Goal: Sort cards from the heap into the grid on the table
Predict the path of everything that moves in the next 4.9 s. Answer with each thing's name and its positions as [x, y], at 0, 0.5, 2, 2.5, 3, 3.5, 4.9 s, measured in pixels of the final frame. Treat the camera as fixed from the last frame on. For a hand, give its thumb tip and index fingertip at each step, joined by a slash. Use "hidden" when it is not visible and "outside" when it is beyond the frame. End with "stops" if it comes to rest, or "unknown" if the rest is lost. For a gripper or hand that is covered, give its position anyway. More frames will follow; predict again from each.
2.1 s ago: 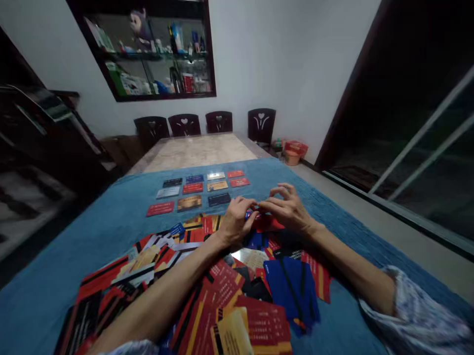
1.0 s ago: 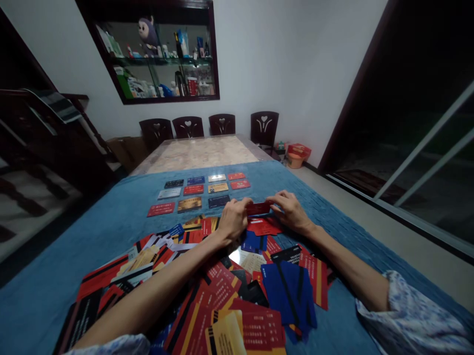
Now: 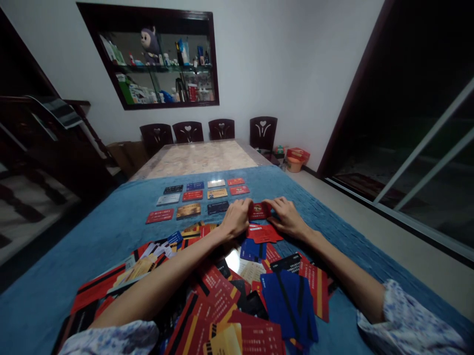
red card with gold emblem: [258, 211] [256, 206] [240, 187] [239, 188] stops
left hand: [243, 215]/[252, 208] [248, 215]/[251, 204] [233, 195]/[234, 191] [232, 196]/[233, 193] [234, 196]/[233, 192] [224, 198]/[225, 196] [245, 235]/[250, 229]
right hand: [270, 216]/[262, 203] [267, 214]/[261, 199] [247, 194]/[243, 188] [248, 194]/[244, 190] [248, 194]/[244, 190] [245, 192]/[243, 188] [261, 228]/[258, 225]

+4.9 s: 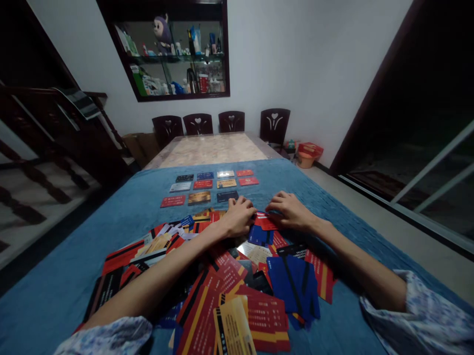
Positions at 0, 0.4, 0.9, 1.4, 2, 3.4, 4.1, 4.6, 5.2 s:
red card with gold emblem: [267, 222] [271, 222] [275, 221] [276, 220] [274, 207] [270, 207] [267, 208] [265, 206] [263, 204]
left hand: [252, 222]/[258, 217] [266, 228]/[262, 226] [267, 230]/[261, 231] [266, 219]/[262, 224] [259, 211]/[262, 214] [262, 211]/[264, 213] [250, 211]/[260, 206] [250, 213]/[258, 204] [248, 211]/[256, 202]
right hand: [268, 216]/[265, 213] [274, 227]/[270, 218] [278, 229]/[271, 219] [281, 221]/[275, 218] [286, 207]/[281, 208] [275, 207]/[267, 205] [280, 205]/[274, 203] [277, 208]/[270, 201] [276, 211]/[268, 199]

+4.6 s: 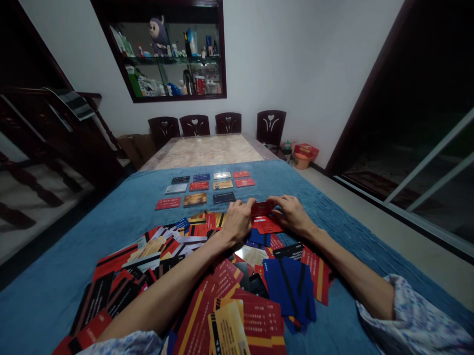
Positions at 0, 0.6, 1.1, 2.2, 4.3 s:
red card with gold emblem: [261, 208] [260, 206] [258, 205] [248, 181] [245, 181]
left hand: [246, 215]/[255, 206] [245, 213]/[252, 204] [247, 213]/[251, 201] [240, 189]/[241, 184] unknown
right hand: [273, 210]/[266, 203] [272, 212]/[264, 201] [267, 213]/[262, 197] [258, 187]/[252, 180] [253, 185]/[248, 181]

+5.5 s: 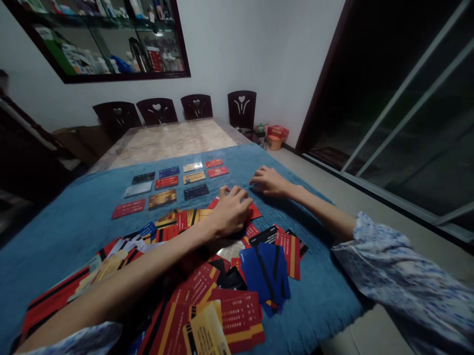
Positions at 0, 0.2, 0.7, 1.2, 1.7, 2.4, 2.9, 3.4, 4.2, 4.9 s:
bunch of blue striped cards: [265, 272] [265, 272] [269, 257] [256, 233] [246, 223] [243, 222] [242, 213] stops
yellow card with black stripe: [206, 331] [206, 331] [206, 331] [206, 331] [206, 331] [216, 350] [214, 269] [216, 249] stops
left hand: [248, 211]/[251, 204] [258, 235]/[266, 226] [272, 318]/[293, 301] [258, 279]/[268, 269] [240, 228]/[248, 223] [238, 223]/[246, 217] [217, 218]/[227, 213] [224, 210]/[229, 204] [247, 206]/[236, 203] [233, 207]/[234, 206]
right hand: [255, 188]/[250, 186] [267, 215]/[258, 207] [303, 276]/[272, 245] [272, 240]/[257, 224] [255, 215]/[244, 204] [229, 352]/[204, 335] [224, 262]/[212, 248] [241, 199]/[233, 198] [247, 194]/[246, 193] [247, 194]/[244, 190]

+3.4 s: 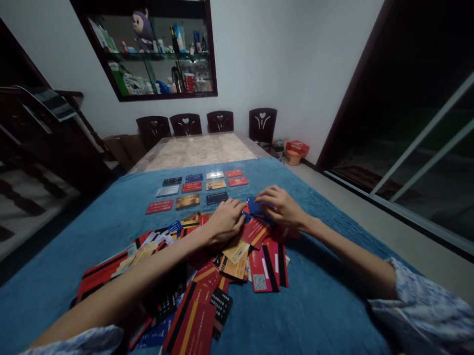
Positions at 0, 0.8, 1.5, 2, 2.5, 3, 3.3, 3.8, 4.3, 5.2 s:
blue card with white lettering: [256, 206] [261, 206] [258, 205] [256, 204] [255, 202] [254, 201] [254, 202] [254, 201] [253, 202] [226, 198]
left hand: [245, 216]/[249, 211] [266, 216]/[255, 212] [252, 215]/[253, 214] [247, 208]/[250, 211] [242, 204]/[247, 204] [240, 209]/[251, 200] [239, 209]/[251, 201] [240, 210]/[248, 195] [242, 211]/[248, 199] [217, 208]/[220, 198]
right hand: [261, 208]/[253, 207] [266, 205]/[265, 204] [266, 205]/[263, 201] [266, 202]/[261, 201] [266, 200]/[261, 197] [265, 204]/[257, 196] [264, 206]/[257, 196] [264, 206]/[258, 193] [263, 209]/[257, 194] [235, 205]/[230, 194]

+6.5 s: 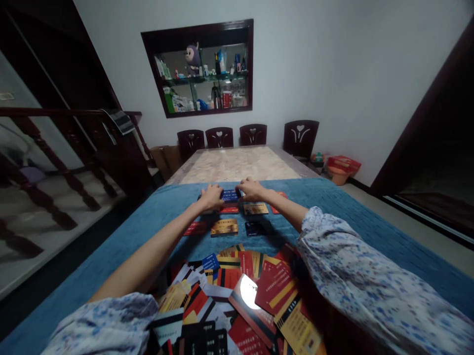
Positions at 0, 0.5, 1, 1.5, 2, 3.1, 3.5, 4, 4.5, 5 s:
blue card with black stripe: [343, 276] [343, 276] [343, 276] [343, 276] [343, 276] [343, 276] [343, 276] [353, 275] [354, 268] [349, 261]
left hand: [221, 202]/[224, 195] [221, 202]/[224, 196] [221, 202]/[225, 199] [223, 202]/[224, 199] [225, 196]/[228, 192] [288, 231]/[292, 234] [317, 250]/[316, 253] [341, 274]/[326, 265] [328, 267]/[323, 267] [316, 247]/[317, 256]
right hand: [240, 201]/[236, 193] [237, 200]/[235, 194] [238, 200]/[236, 196] [238, 199]/[236, 196] [245, 195]/[241, 192] [314, 224]/[313, 228] [340, 244]/[329, 241] [341, 259]/[321, 247] [342, 264]/[328, 253] [342, 248]/[328, 245]

